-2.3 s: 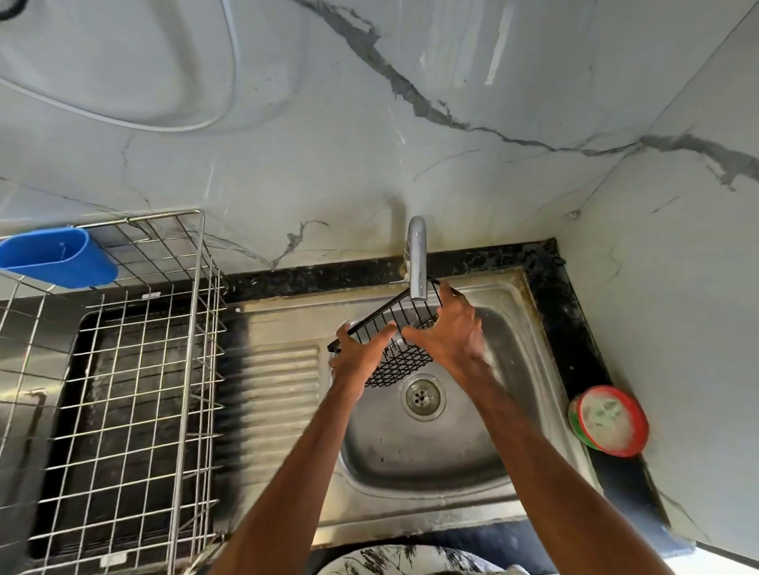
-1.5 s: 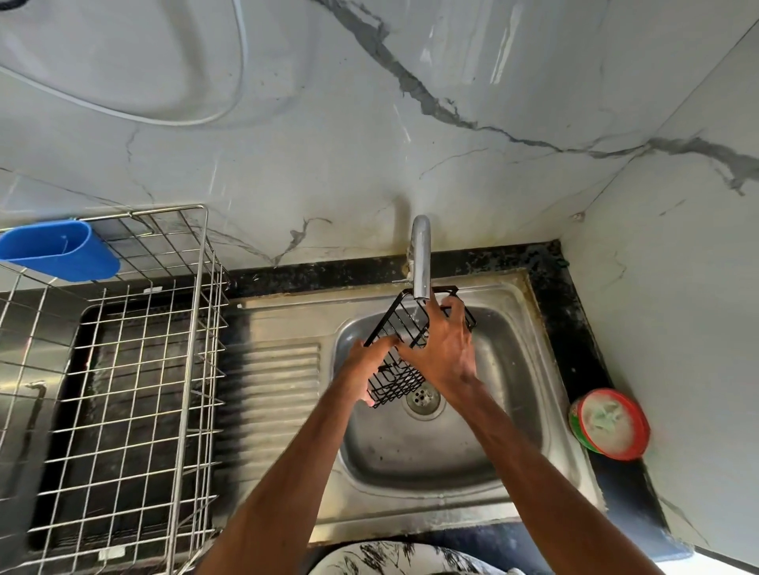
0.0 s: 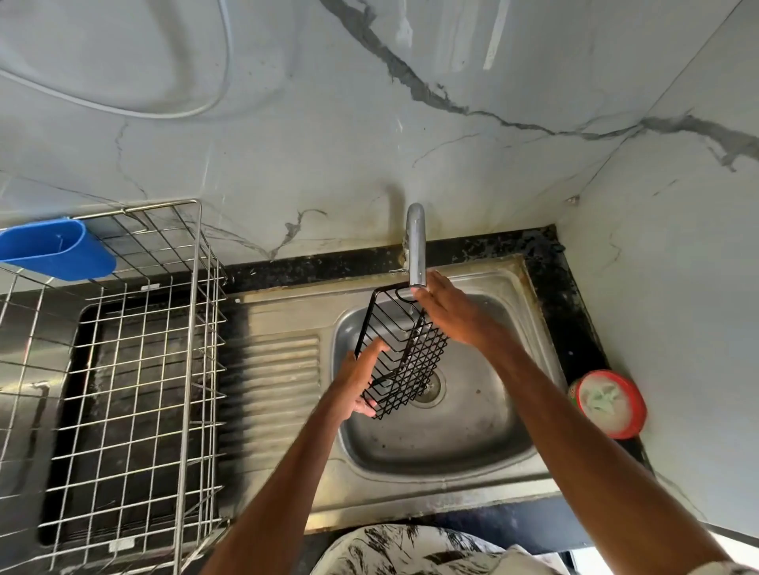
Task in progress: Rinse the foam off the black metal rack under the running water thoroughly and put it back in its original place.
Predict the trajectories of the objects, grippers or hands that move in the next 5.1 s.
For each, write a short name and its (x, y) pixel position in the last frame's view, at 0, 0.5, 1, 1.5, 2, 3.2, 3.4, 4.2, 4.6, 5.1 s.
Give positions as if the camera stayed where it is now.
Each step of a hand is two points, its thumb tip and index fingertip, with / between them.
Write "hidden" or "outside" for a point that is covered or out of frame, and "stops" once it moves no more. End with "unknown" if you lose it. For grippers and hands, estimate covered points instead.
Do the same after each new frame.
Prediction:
black wire basket rack: (401, 350) (391, 349) (387, 342) (385, 342) (392, 345) (407, 337) (405, 330) (401, 328) (397, 325) (399, 320)
left hand: (389, 337)/(373, 351) (377, 330)/(372, 356) (365, 318)/(364, 353) (371, 321)/(357, 348) (372, 331)/(364, 351) (347, 318)/(353, 334) (373, 323)/(364, 336) (357, 348)/(374, 349) (354, 340)/(368, 351) (364, 333)/(362, 334)
right hand: (417, 288)/(422, 275) (401, 307)/(410, 285) (386, 319)/(388, 284) (390, 309)/(393, 270) (415, 286)/(412, 279) (401, 298)/(415, 299) (396, 307)/(428, 278) (401, 302)/(406, 278) (381, 311)/(384, 274) (413, 282)/(414, 288)

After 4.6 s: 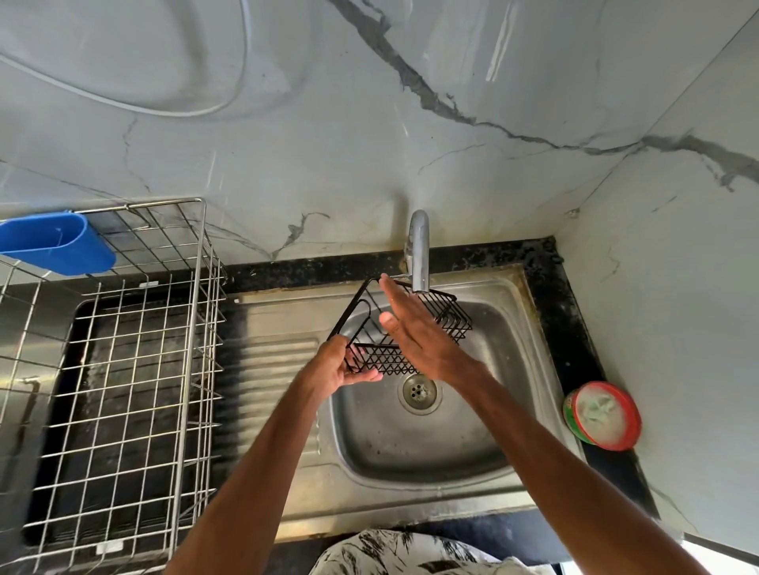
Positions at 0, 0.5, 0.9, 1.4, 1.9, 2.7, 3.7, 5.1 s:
black wire basket rack: (397, 331) (399, 326) (390, 330) (384, 336) (380, 333) (373, 336) (369, 348) (393, 353)
left hand: (354, 345)/(368, 355) (365, 337)/(362, 338) (357, 342)/(361, 345) (346, 354)/(362, 367) (347, 367)/(365, 371) (333, 370)/(353, 374) (322, 389)/(339, 382) (360, 353)/(351, 366)
right hand: (384, 316)/(388, 280) (415, 289)/(415, 294) (399, 293)/(397, 291) (392, 309)/(389, 288) (378, 332)/(381, 294) (381, 328)/(379, 292) (404, 300)/(416, 292) (403, 326)/(420, 279)

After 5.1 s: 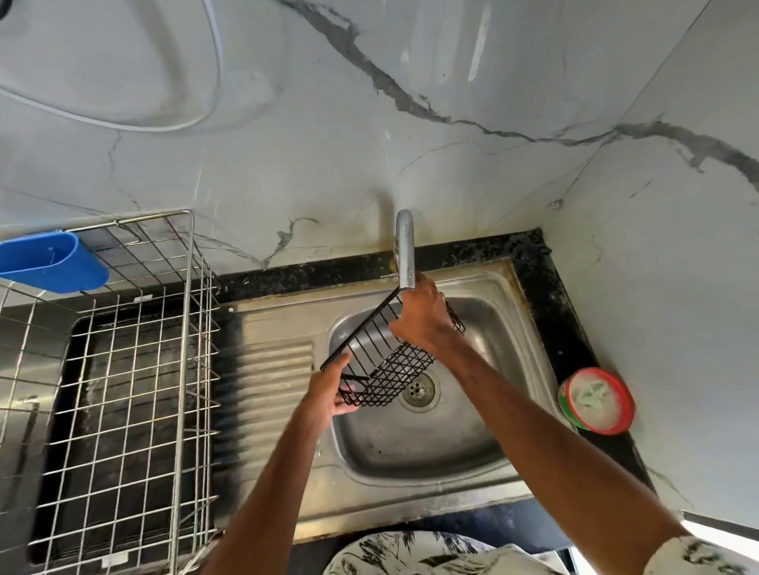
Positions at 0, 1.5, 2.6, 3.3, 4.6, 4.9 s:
black wire basket rack: (387, 351) (391, 356) (439, 361) (424, 351) (436, 368) (430, 367)
left hand: (354, 354)/(347, 367) (364, 373)/(338, 376) (376, 322)/(378, 334) (375, 319)/(374, 310) (397, 315)/(392, 320) (386, 313)/(389, 316)
right hand: (394, 324)/(408, 276) (433, 286)/(436, 306) (475, 358)/(468, 363) (394, 284)/(396, 285) (396, 297)/(394, 303) (420, 327)/(411, 336)

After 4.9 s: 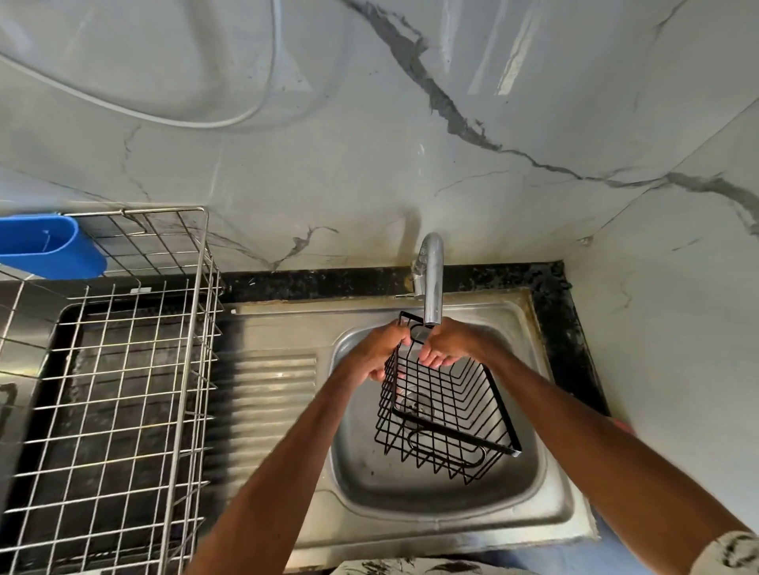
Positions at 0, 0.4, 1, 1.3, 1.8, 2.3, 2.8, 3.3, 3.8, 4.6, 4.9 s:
black wire basket rack: (442, 402) (433, 402) (423, 401) (422, 411) (420, 416) (416, 404) (417, 402) (433, 393) (431, 404) (409, 393) (404, 388)
left hand: (402, 339)/(403, 342) (398, 329)/(398, 343) (400, 337)/(395, 344) (406, 343)/(400, 348) (409, 346)/(405, 354) (392, 334)/(392, 345) (382, 339)/(384, 346) (386, 313)/(373, 346) (392, 315)/(375, 341) (388, 308)/(366, 326) (394, 303)/(374, 316)
right hand: (432, 354)/(421, 363) (412, 342)/(410, 345) (412, 331)/(418, 336) (407, 335)/(411, 326) (407, 344)/(411, 334) (436, 364)/(437, 359) (418, 327)/(415, 329) (407, 325)/(411, 322) (423, 360)/(420, 344) (422, 389)/(406, 351) (415, 380)/(400, 338)

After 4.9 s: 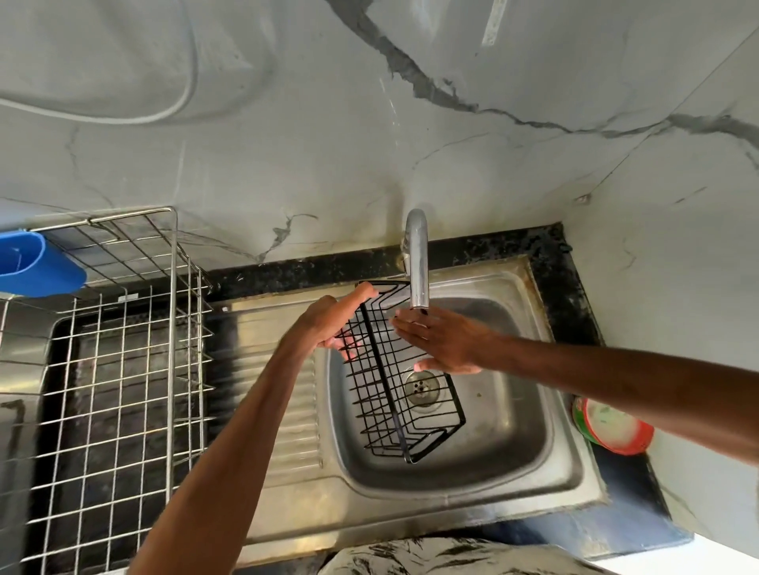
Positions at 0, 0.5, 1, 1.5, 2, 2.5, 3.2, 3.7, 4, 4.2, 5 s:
black wire basket rack: (398, 373) (397, 373) (398, 368) (386, 340) (382, 324) (375, 306) (376, 313) (370, 322) (367, 321) (367, 315) (353, 306)
left hand: (379, 288)/(364, 302) (384, 287)/(366, 322) (387, 290)/(370, 318) (366, 271)/(338, 317) (364, 267)/(332, 303) (358, 263)/(330, 284) (345, 302)/(320, 316) (341, 282)/(318, 288) (338, 297)/(307, 291) (350, 296)/(335, 284) (358, 282)/(315, 250)
right hand: (411, 363)/(393, 322) (410, 350)/(392, 308) (419, 357)/(396, 326) (421, 384)/(406, 348) (410, 361)/(399, 320) (410, 360)/(400, 324) (426, 326)/(419, 332) (421, 325)/(412, 329) (437, 325)/(432, 303) (411, 335)/(399, 306) (401, 332)/(394, 298)

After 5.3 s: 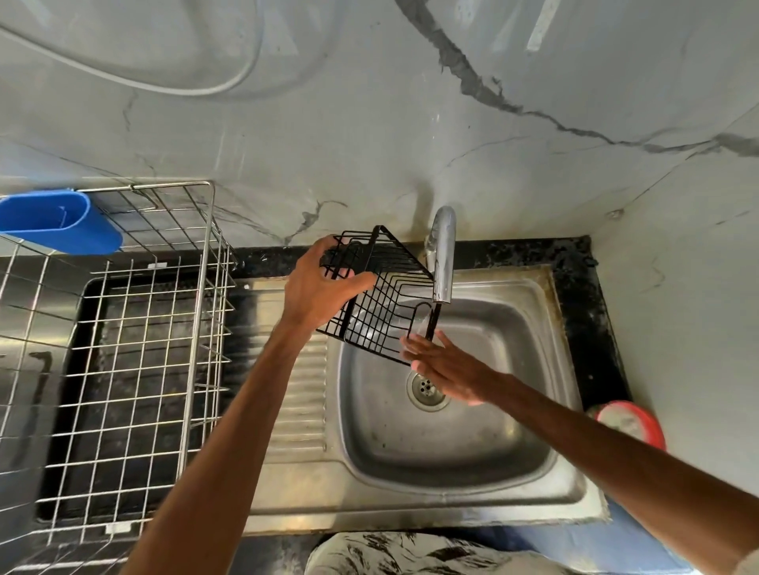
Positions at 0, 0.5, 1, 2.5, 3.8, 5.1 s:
black wire basket rack: (379, 296) (380, 294) (381, 287) (398, 347) (389, 323) (394, 302)
left hand: (377, 275)/(343, 242) (383, 276)/(350, 224) (374, 271)/(342, 227) (408, 306)/(393, 307) (412, 303)/(369, 294) (401, 295)/(364, 288)
right hand: (415, 363)/(404, 343) (417, 334)/(405, 310) (414, 352)/(405, 342) (423, 325)/(416, 339) (405, 384)/(393, 346) (417, 383)/(399, 367)

